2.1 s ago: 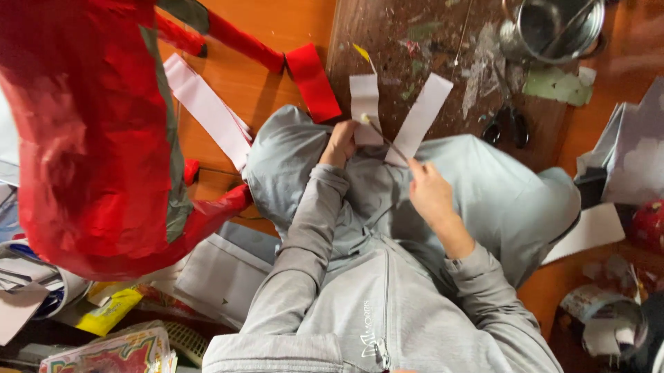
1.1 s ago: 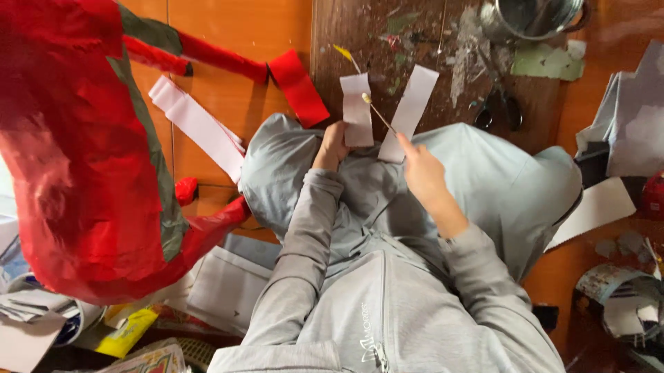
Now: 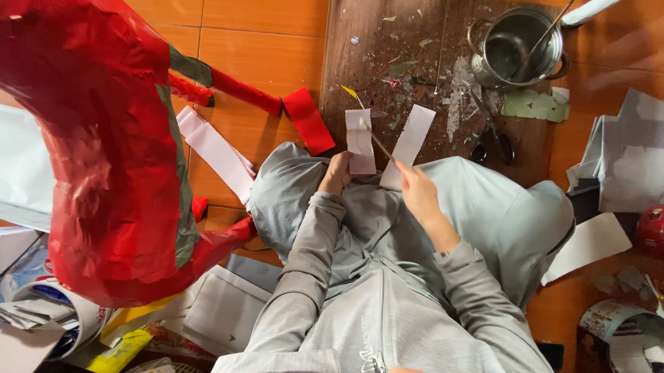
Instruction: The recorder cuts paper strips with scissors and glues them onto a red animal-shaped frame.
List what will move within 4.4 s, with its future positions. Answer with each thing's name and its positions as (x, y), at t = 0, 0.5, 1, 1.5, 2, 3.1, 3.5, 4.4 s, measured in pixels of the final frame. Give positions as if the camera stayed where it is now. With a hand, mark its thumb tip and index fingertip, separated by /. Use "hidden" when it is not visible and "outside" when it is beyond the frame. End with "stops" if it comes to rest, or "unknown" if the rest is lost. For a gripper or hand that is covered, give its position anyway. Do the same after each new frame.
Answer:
glue brush stick: (380, 143) (362, 131) (382, 146) (388, 194) (490, 124) (499, 85) stops
red paper strip with white back: (360, 141) (364, 142) (359, 144) (364, 146) (365, 147) (368, 150) (372, 153) (166, 144)
left hand: (353, 150)/(361, 153) (356, 152)/(365, 154) (353, 153)/(362, 154) (357, 153)/(365, 154) (358, 153)/(365, 154) (362, 152)/(368, 156) (364, 150)/(357, 139) (89, 175)/(88, 169)
right hand: (401, 174)/(395, 159) (384, 161)/(379, 148) (400, 167)/(397, 162) (416, 208)/(412, 201) (488, 170)/(494, 152) (383, 182)/(373, 172) (381, 172)/(381, 168) (234, 121)/(225, 114)

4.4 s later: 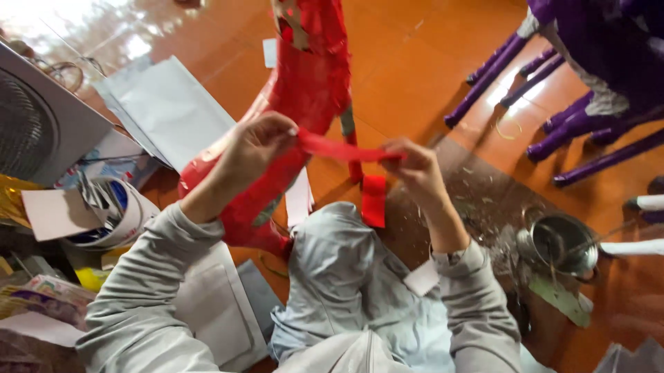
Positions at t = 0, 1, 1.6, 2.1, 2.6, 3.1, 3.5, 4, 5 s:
red paper strip with white back: (342, 151) (316, 48) (317, 53) (323, 53) (318, 56) (311, 59) hidden hidden hidden
red paper strip with white back: (373, 201) (373, 201) (373, 201) (373, 201) (373, 201) (373, 201) (373, 201) (373, 201) (366, 179)
left hand: (295, 138)/(298, 135) (286, 4)/(295, 10) outside (285, 11)/(306, 6) (285, 23)/(304, 20) (275, 25)/(295, 27) (254, 20)/(265, 26) (383, 162)/(393, 153) (369, 196)/(366, 202)
right hand: (382, 166)/(382, 159) (344, 45)/(354, 50) (344, 68)/(348, 32) (363, 55)/(375, 18) (354, 31)/(346, 11) (347, 63)/(349, 28) (357, 111)/(368, 84) (455, 268)/(457, 261) (511, 271)/(534, 275)

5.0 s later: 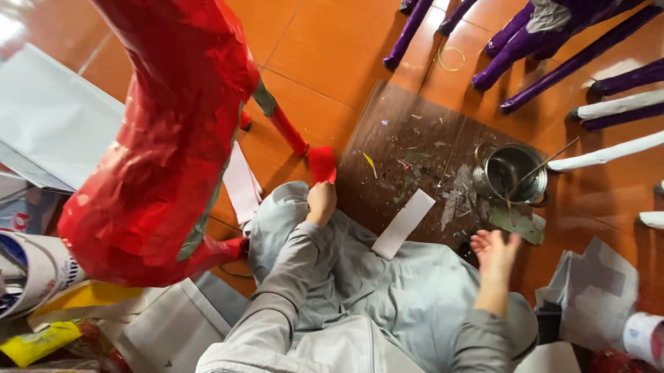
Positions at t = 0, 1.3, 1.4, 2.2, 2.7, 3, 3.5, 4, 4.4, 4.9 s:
glue brush stick: (507, 202) (508, 208) (518, 202) (465, 192) (491, 203) (414, 215) (406, 227) (409, 246) (406, 193) (408, 196)
red paper strip with white back: (323, 166) (335, 171) (343, 171) (379, 189) (378, 211) (380, 204) stops
red paper strip: hidden (353, 188) (365, 188) (458, 214) (478, 228) (483, 225) stops
left hand: (331, 183)/(330, 189) (342, 179)/(336, 170) (354, 182)/(349, 174) (378, 195)/(379, 174) (376, 218)/(377, 209) (373, 214)/(374, 208) (370, 216)/(376, 220) stops
right hand: (490, 230)/(512, 227) (487, 233)/(485, 224) (476, 233)/(477, 223) (450, 221)/(455, 219) (465, 235)/(477, 234) (421, 246)/(419, 233) (414, 264)/(409, 249) (414, 287)/(412, 271) (406, 230)/(403, 212) (410, 230)/(406, 213)

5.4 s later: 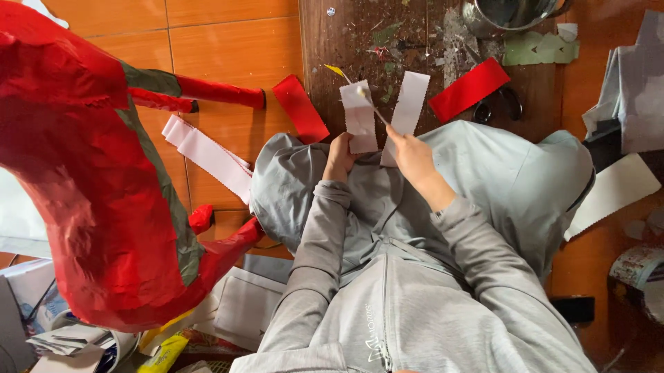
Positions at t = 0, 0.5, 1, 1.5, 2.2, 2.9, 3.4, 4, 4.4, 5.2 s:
glue brush stick: (376, 110) (353, 105) (380, 110) (388, 163) (480, 21) stops
red paper strip with white back: (359, 117) (359, 118) (359, 120) (360, 116) (353, 132) (84, 148) outside outside outside outside
left hand: (351, 133)/(358, 132) (351, 135)/(358, 133) (351, 135)/(359, 135) (352, 128)/(362, 125) (348, 129)/(358, 130) outside outside outside outside outside
right hand: (402, 143)/(390, 125) (383, 137)/(369, 121) (408, 145)/(399, 130) (426, 178)/(420, 169) (363, 142)/(351, 134) (76, 85)/(56, 81) outside outside outside outside

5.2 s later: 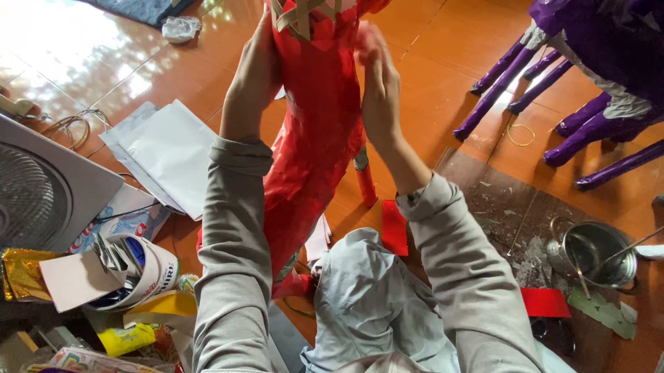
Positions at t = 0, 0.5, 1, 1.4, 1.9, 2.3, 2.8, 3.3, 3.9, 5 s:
glue brush stick: (582, 280) (582, 280) (582, 280) (582, 280) (582, 280) (574, 271) (585, 277) (455, 261) (439, 304) (466, 264)
red paper strip with white back: (394, 228) (394, 228) (394, 228) (394, 228) (396, 207) (448, 230) (448, 259) (437, 254) (433, 255) (438, 260)
left hand: (265, 6)/(301, 3) (267, 24)/(294, 10) (260, 112)/(271, 114) (423, 269)/(422, 264) (405, 244)/(390, 224) (423, 247)/(424, 239) (419, 263)/(424, 261) (416, 263)/(423, 265) (416, 269)/(421, 273) (416, 269)/(423, 274)
right hand: (374, 45)/(362, 43) (339, 82)/(351, 35) (451, 259)/(443, 248) (493, 300)/(488, 292) (484, 298)/(480, 298) (565, 289)/(581, 279) (589, 315)/(580, 308) (466, 296)/(462, 281) (454, 347)/(451, 333) (465, 314)/(461, 288)

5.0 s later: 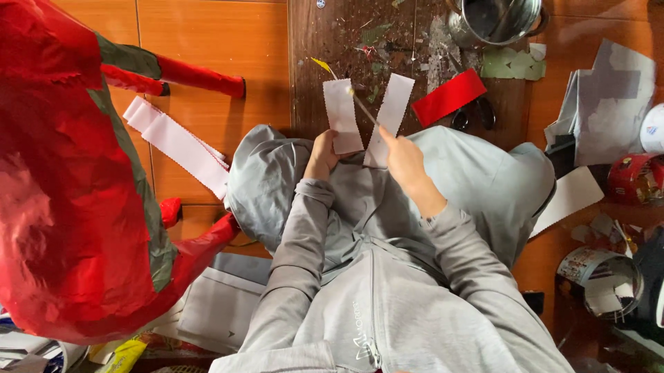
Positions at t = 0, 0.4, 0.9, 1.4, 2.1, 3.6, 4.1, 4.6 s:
glue brush stick: (365, 110) (368, 113) (384, 161) (445, 92) (493, 105) stops
red paper strip with white back: (342, 116) (343, 115) (343, 114) (344, 118) (336, 154) outside outside outside
left hand: (335, 129)/(345, 128) (335, 129)/(344, 128) (334, 131)/(344, 131) (335, 133)/(343, 127) (314, 120)/(322, 116) outside outside outside
right hand: (393, 150)/(378, 127) (392, 154)/(380, 135) (408, 188)/(400, 180) (457, 141)/(452, 130) (363, 127)/(359, 122) outside outside outside

